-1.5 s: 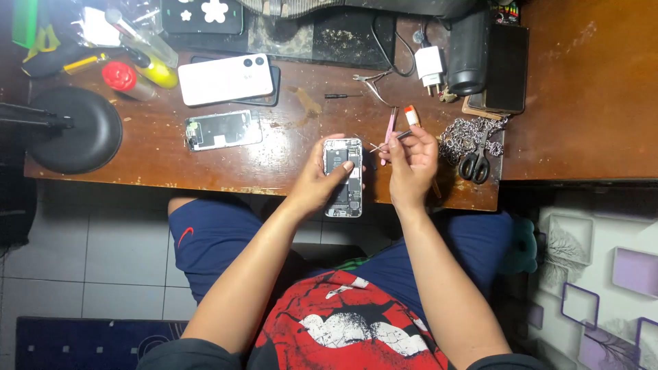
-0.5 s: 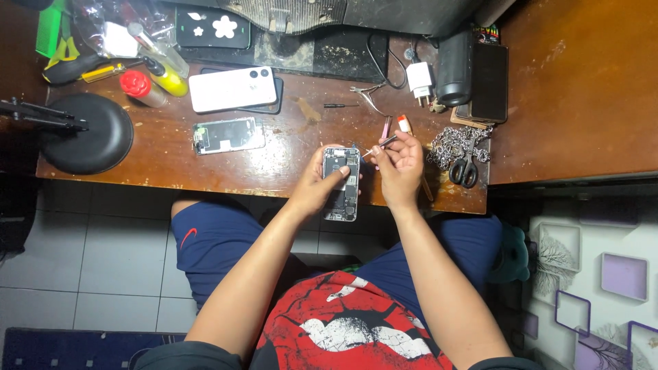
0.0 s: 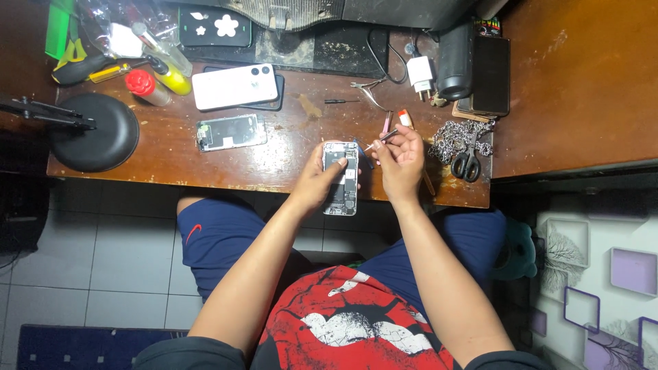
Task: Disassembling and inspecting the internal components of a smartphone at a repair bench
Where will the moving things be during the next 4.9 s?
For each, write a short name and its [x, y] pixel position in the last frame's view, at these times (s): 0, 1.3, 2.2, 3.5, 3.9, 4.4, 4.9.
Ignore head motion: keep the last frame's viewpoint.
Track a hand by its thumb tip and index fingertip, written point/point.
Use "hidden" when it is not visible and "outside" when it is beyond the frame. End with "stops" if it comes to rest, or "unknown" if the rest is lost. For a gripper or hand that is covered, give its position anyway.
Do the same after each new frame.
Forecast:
opened smartphone body with exposed internals: [340, 179] [339, 177] [345, 177] [353, 183] stops
small precision screwdriver with dark handle: [382, 140] [383, 142] [392, 144] [376, 145] stops
right hand: [378, 142]/[399, 126] [377, 143]/[396, 127] [391, 144]/[413, 132] [373, 151]/[384, 142] [369, 152]/[378, 143] [378, 151]/[387, 142] [377, 151]/[384, 143]

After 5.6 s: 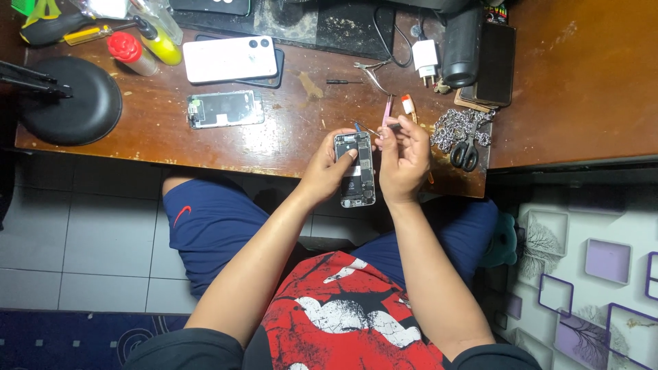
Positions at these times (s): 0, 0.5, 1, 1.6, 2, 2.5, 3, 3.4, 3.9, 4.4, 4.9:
right hand: [389, 131]/[399, 119] [386, 132]/[395, 122] [382, 132]/[391, 124] [380, 134]/[378, 126] [374, 129]/[376, 120] [373, 126]/[382, 118] [377, 127]/[383, 120] stops

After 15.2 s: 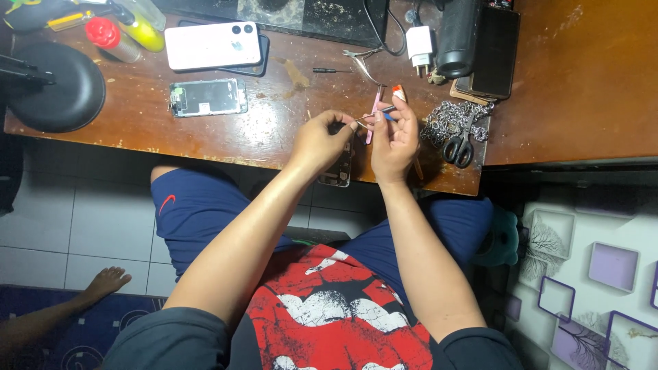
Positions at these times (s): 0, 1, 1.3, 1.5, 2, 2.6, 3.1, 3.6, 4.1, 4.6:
opened smartphone body with exposed internals: [335, 159] [309, 138] [315, 135] [319, 134] [318, 133] hidden hidden hidden [312, 129] [316, 145]
small precision screwdriver with dark handle: [377, 113] [368, 124] hidden hidden hidden hidden hidden hidden [392, 97] [383, 121]
left hand: [355, 126]/[355, 122] [330, 144]/[308, 106] [331, 146]/[313, 103] [331, 143]/[318, 102] [329, 145]/[318, 107] [309, 144]/[311, 137] [305, 143]/[308, 139] [302, 140]/[307, 133] [326, 141]/[304, 93] [339, 125]/[326, 116]
right hand: [380, 114]/[395, 99] [378, 140]/[367, 135] [363, 132]/[360, 127] [358, 125]/[360, 125] [351, 116]/[357, 118] [256, 55]/[256, 59] [255, 53]/[257, 59] [260, 49]/[253, 51] [386, 106]/[394, 80] [379, 118]/[394, 112]

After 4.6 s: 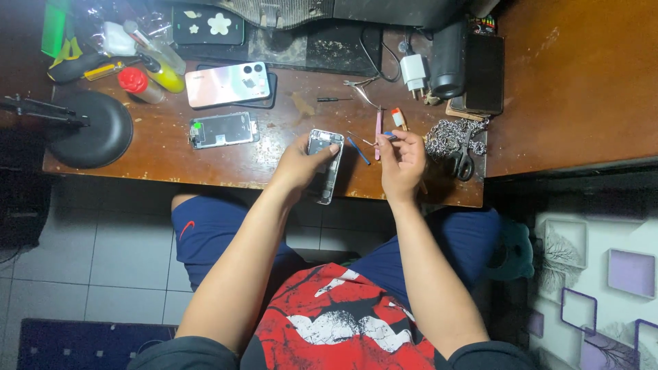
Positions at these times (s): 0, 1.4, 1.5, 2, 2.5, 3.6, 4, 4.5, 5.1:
left hand: [342, 147]/[331, 140] [328, 152]/[319, 126] [326, 152]/[318, 128] [326, 153]/[319, 130] [326, 152]/[318, 130] [331, 153]/[321, 130] stops
right hand: [379, 138]/[393, 132] [347, 154]/[348, 142] [356, 145]/[358, 141] [362, 150]/[366, 149] [355, 147]/[357, 132] [346, 144]/[343, 141] [344, 145]/[340, 141] [363, 137]/[357, 136] [354, 135]/[352, 139]

